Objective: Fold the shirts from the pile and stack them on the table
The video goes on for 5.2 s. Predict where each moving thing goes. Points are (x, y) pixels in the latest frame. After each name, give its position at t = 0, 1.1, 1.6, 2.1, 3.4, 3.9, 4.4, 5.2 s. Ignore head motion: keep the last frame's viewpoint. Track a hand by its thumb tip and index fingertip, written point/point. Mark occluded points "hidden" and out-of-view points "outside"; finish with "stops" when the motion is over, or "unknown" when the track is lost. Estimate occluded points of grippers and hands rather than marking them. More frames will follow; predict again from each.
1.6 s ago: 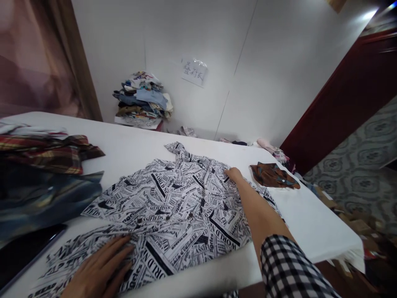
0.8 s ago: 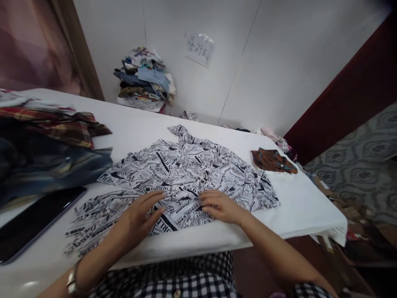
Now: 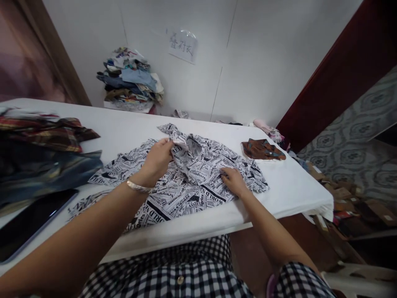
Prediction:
black and white newspaper-print shirt: (183, 178) (177, 176) (169, 177) (170, 177) (178, 184) (179, 188) (176, 185) (178, 181)
left hand: (176, 142)/(176, 146) (131, 201)/(142, 194) unknown
right hand: (223, 175)/(219, 170) (229, 193)/(222, 192) (228, 196)/(220, 195) (234, 188)/(228, 184) (198, 161)/(196, 153) (180, 136)/(182, 137) (195, 118)/(194, 119) (221, 98)/(223, 100)

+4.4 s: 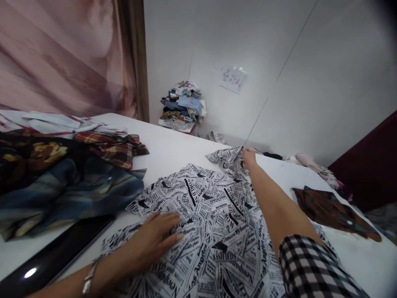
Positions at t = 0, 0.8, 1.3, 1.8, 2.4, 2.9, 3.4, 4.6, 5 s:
black and white newspaper-print shirt: (208, 228) (216, 230) (215, 250) (216, 262) (214, 244) (217, 240) (222, 245) (212, 251) (204, 244)
left hand: (180, 233)/(185, 217) (196, 167)/(196, 167) (186, 190)/(187, 194) (191, 220)/(187, 222) (193, 218)/(209, 205) (188, 223)/(203, 223) (193, 227)/(205, 222) (186, 202)/(185, 201) (185, 186)/(179, 187)
right hand: (241, 148)/(239, 149) (285, 135)/(287, 137) (378, 217)/(365, 209) (370, 225)/(356, 214) (277, 208)/(272, 208) (264, 220)/(257, 218) (292, 224)/(286, 220) (309, 250)/(300, 245) (269, 207)/(268, 208)

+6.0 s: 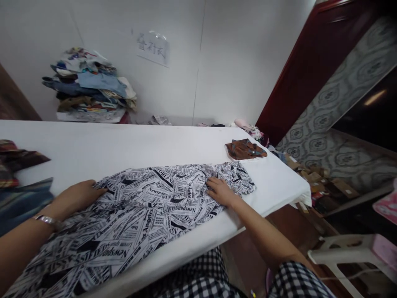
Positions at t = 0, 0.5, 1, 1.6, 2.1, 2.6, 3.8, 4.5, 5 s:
black and white newspaper-print shirt: (152, 211) (155, 205) (155, 207) (169, 206) (170, 212) (171, 205) (168, 211) stops
left hand: (105, 186)/(96, 190) (99, 191)/(93, 197) (95, 198)/(88, 200) (104, 181)/(98, 175) (146, 145)/(145, 137) (130, 200)/(131, 206) (103, 245)/(114, 237) (96, 214)/(94, 203) (66, 249)/(55, 240)
right hand: (207, 192)/(203, 184) (239, 167)/(241, 171) (238, 170)/(238, 173) (182, 198)/(178, 181) (157, 170)/(155, 166) (198, 151)/(183, 151) (128, 244)/(121, 227) (196, 190)/(195, 177) (206, 189)/(206, 181)

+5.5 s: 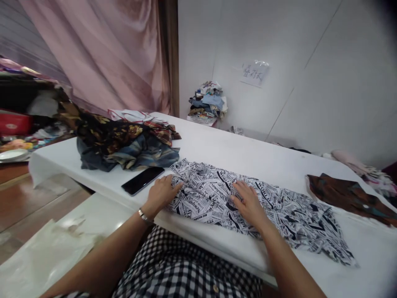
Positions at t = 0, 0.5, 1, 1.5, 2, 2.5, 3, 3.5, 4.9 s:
black and white newspaper-print shirt: (248, 205) (254, 209) (271, 213) (270, 212) (271, 211) (273, 211) (269, 211) (251, 204) (251, 200)
left hand: (182, 183)/(173, 181) (193, 176)/(191, 173) (231, 185)/(235, 185) (219, 178)/(214, 172) (219, 219)/(223, 214) (245, 226)/(245, 219) (219, 181)/(212, 175) (214, 175)/(214, 173) (245, 205)/(243, 186)
right hand: (232, 197)/(231, 185) (227, 201)/(224, 192) (251, 189)/(246, 181) (251, 189)/(247, 180) (244, 192)/(241, 185) (259, 188)/(255, 182) (227, 204)/(229, 189) (218, 200)/(220, 185) (260, 200)/(255, 187)

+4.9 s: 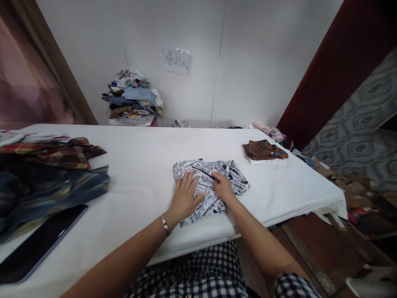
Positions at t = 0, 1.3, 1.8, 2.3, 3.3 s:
black and white newspaper-print shirt: (210, 186) (209, 189) (209, 142) (197, 188) (197, 182)
left hand: (204, 194)/(198, 178) (209, 170)/(206, 168) (192, 141)/(193, 140) unknown
right hand: (215, 183)/(208, 174) (213, 193)/(215, 193) (228, 160)/(226, 158) (230, 206)/(218, 201) (218, 198)/(215, 187)

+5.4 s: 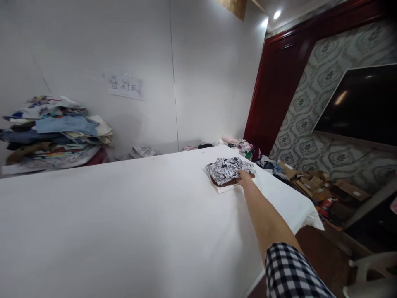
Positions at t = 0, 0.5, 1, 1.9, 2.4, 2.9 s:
right hand: (239, 165)/(238, 166) (240, 170)/(243, 169) (223, 195)/(224, 190) outside/(82, 293) outside/(84, 296) (91, 273)/(108, 245)

